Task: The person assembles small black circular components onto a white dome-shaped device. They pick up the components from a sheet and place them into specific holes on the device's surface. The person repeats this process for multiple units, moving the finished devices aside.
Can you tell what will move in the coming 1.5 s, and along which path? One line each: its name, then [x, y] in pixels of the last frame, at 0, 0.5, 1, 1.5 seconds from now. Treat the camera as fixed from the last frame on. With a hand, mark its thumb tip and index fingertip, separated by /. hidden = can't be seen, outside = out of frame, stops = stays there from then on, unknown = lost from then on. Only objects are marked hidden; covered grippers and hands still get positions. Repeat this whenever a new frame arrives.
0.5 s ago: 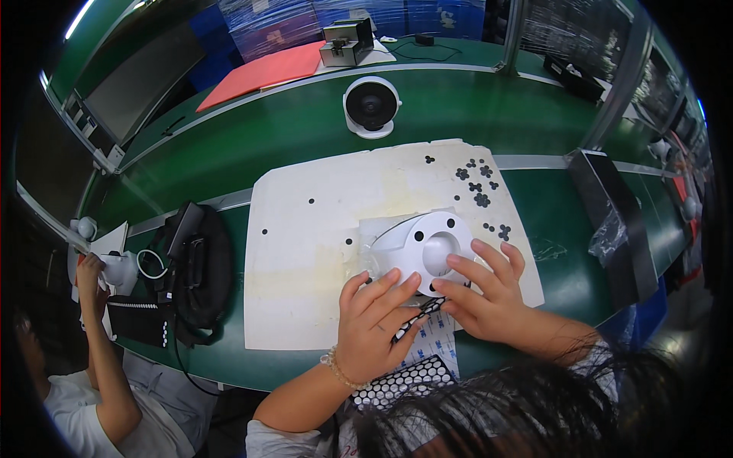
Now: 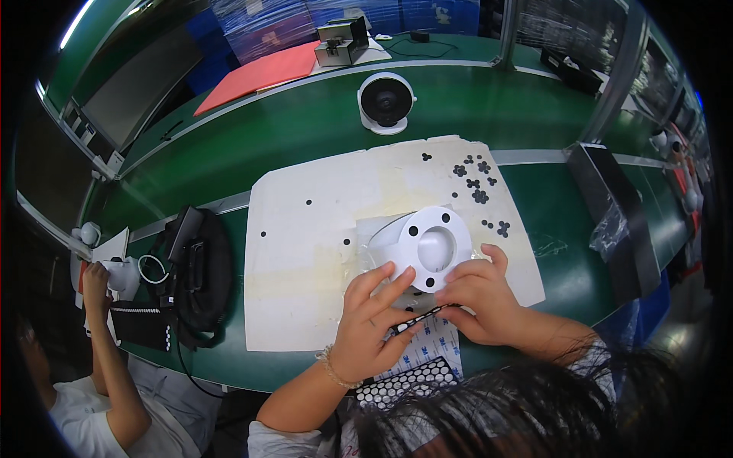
strip of black adhesive dots: [417, 319] [423, 316] [437, 307] [434, 304]
right hand: [443, 315]/[437, 302] [452, 319]/[453, 316] [465, 271]/[464, 267] [468, 283]/[466, 269]

